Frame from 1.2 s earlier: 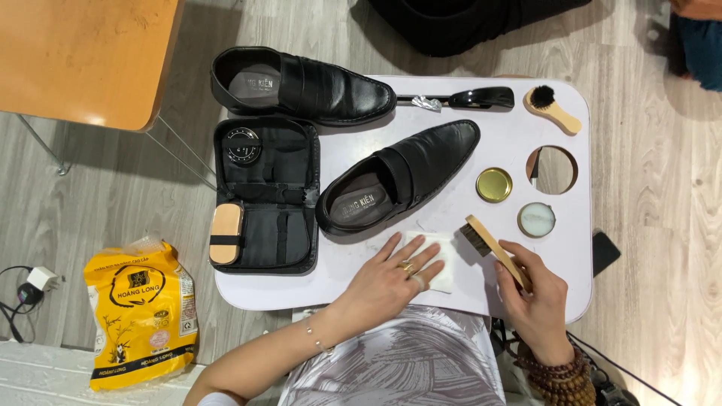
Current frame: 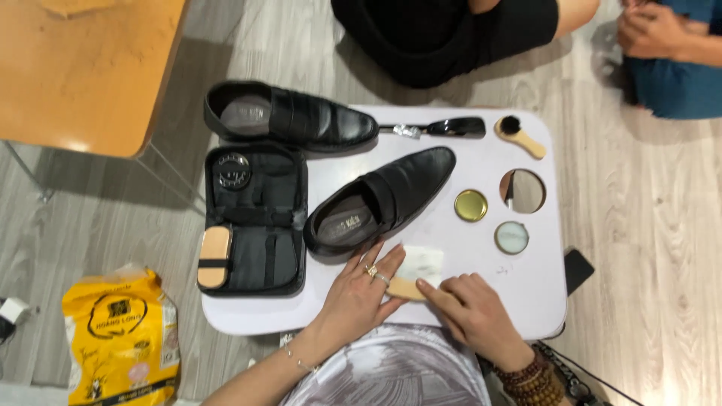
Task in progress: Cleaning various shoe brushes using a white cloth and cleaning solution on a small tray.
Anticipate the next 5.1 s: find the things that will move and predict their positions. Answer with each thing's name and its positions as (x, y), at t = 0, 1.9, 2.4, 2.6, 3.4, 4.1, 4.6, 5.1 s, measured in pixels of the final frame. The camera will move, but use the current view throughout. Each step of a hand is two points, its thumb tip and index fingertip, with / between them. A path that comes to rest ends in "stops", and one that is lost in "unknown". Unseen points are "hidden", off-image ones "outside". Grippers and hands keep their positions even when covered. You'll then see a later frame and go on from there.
long wooden shoe brush: (417, 292) (445, 248) (440, 244) (444, 241) (429, 275) (430, 270) (424, 273) (422, 270)
left hand: (405, 300)/(399, 252) (467, 355)/(477, 356) (395, 284)/(392, 256) (399, 283)/(392, 253) (397, 285)/(394, 246) (395, 285)/(393, 234) stops
right hand: (430, 303)/(418, 278) (453, 264)/(458, 256) (446, 263)/(453, 248) (452, 262)/(455, 251) (447, 281)/(441, 273) (444, 280)/(441, 270) (440, 283)/(434, 270) (433, 280)/(430, 270)

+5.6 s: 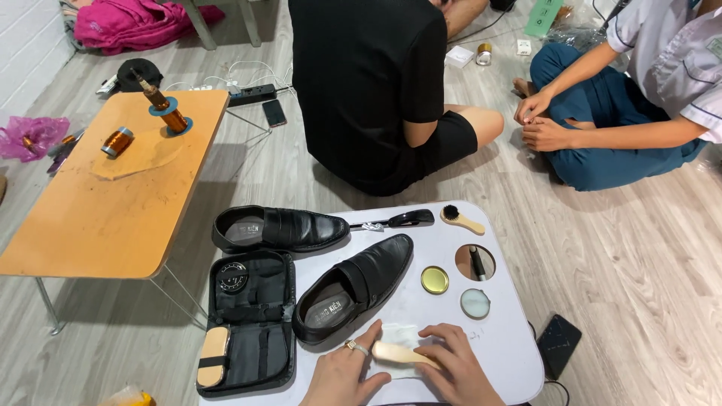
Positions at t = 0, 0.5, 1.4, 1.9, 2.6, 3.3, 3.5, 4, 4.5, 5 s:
long wooden shoe brush: (405, 355) (403, 359) (407, 356) (404, 359) (406, 368) (402, 366) (407, 359) (418, 366) (419, 349) (416, 359)
left hand: (384, 379)/(375, 321) (386, 379)/(375, 321) (386, 375)/(376, 320) (387, 380)/(376, 323) (387, 376)/(384, 338) (384, 380)/(374, 324) (393, 381)/(373, 325) (385, 377)/(371, 319) (381, 373)/(371, 316) (382, 387)/(370, 326)
right hand: (416, 366)/(414, 359) (414, 369)/(412, 358) (417, 364)/(418, 355) (415, 372)/(413, 361) (442, 306)/(432, 271) (419, 375)/(416, 361) (429, 366)/(422, 357) (444, 369)/(431, 365) (430, 366)/(431, 344) (431, 373)/(426, 347)

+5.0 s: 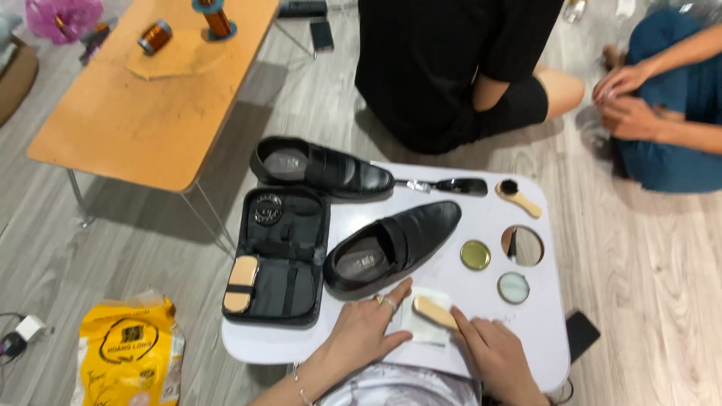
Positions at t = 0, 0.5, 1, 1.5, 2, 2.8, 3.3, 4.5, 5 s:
long wooden shoe brush: (442, 317) (444, 317) (448, 321) (449, 305) (436, 322) (437, 319) (439, 304) (447, 296) (436, 302)
left hand: (407, 336)/(405, 278) (405, 337)/(402, 278) (408, 329)/(408, 272) (407, 327)/(406, 270) (409, 324)/(408, 269) (410, 334)/(408, 275) (408, 334)/(408, 275) (330, 266)/(347, 264) (395, 326)/(398, 293)
right hand: (455, 334)/(456, 308) (458, 338)/(459, 313) (463, 343)/(458, 313) (461, 324)/(461, 295) (452, 335)/(440, 309) (451, 331)/(441, 313) (452, 319)/(446, 297) (459, 309)/(464, 300) (450, 323)/(447, 296)

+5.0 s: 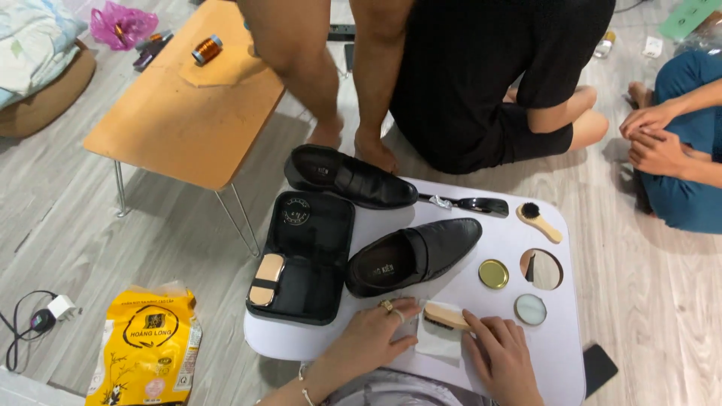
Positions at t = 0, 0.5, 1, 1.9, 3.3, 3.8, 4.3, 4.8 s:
long wooden shoe brush: (453, 319) (455, 316) (448, 330) (451, 333) (459, 325) (460, 329) (456, 332) (450, 340)
white earbud charging case: hidden hidden hidden hidden hidden hidden outside (363, 201)
left hand: (413, 339)/(417, 307) (413, 335)/(415, 305) (418, 340)/(421, 295) (421, 338)/(424, 287) (423, 322)/(428, 294) (422, 320)/(428, 299) (384, 271)/(396, 254) (364, 225)/(369, 199)
right hand: (466, 341)/(465, 314) (468, 333)/(465, 318) (469, 353)/(451, 327) (475, 356)/(458, 333) (478, 353)/(468, 322) (478, 354)/(472, 326) (462, 350)/(463, 328) (455, 355)/(465, 323)

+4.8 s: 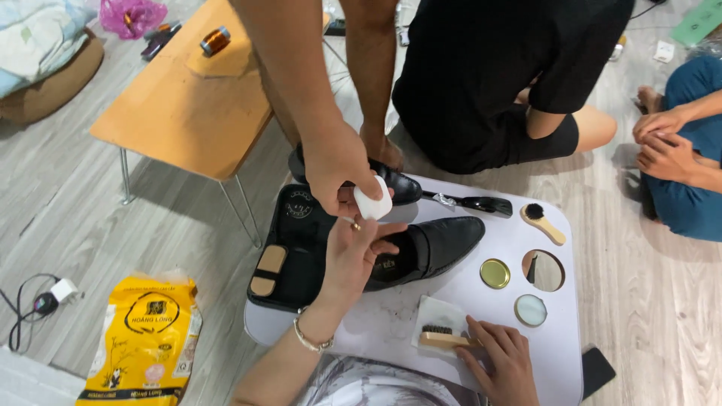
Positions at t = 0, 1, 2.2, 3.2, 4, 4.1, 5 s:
white earbud charging case: (372, 198) (436, 301) (437, 300) (431, 295) (436, 298) (437, 299) (446, 305)
left hand: (373, 222)/(379, 196) (425, 315)/(440, 288) (427, 326)/(438, 275) (427, 305)/(436, 277) (427, 305)/(441, 280) (428, 300)/(441, 278) (431, 313)/(435, 292)
right hand: (456, 353)/(466, 322) (446, 320)/(452, 285) (440, 328)/(463, 287) (437, 317)/(452, 279) (437, 318)/(442, 290) (439, 318)/(443, 290) (441, 328)/(450, 299)

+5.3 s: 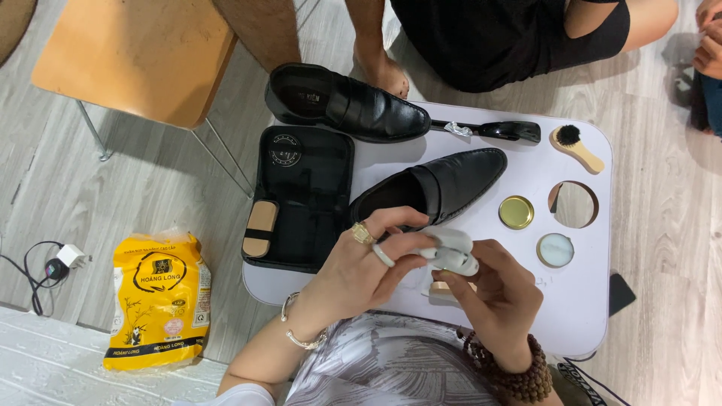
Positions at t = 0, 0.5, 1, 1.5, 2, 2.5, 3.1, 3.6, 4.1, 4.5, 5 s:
white wireless earbud: (430, 254) (416, 238) (419, 240) (425, 243) (426, 247) (430, 248) (430, 254) hidden hidden hidden hidden
left hand: (425, 261)/(428, 245) (404, 247)/(416, 225) (410, 248)/(422, 226) (415, 255)/(428, 236) (416, 256)/(429, 237) (419, 258)/(429, 239) (423, 263)/(430, 243) (446, 288)/(451, 256) (436, 283)/(442, 264) (442, 288)/(443, 266) (435, 282)/(439, 259)
right hand: (443, 279)/(458, 249) (453, 284)/(475, 246) (450, 282)/(473, 254) (440, 283)/(464, 256) (445, 283)/(467, 250) (450, 281)/(463, 243) (449, 285)/(460, 248) (439, 288)/(455, 256) (441, 288)/(452, 258) stops

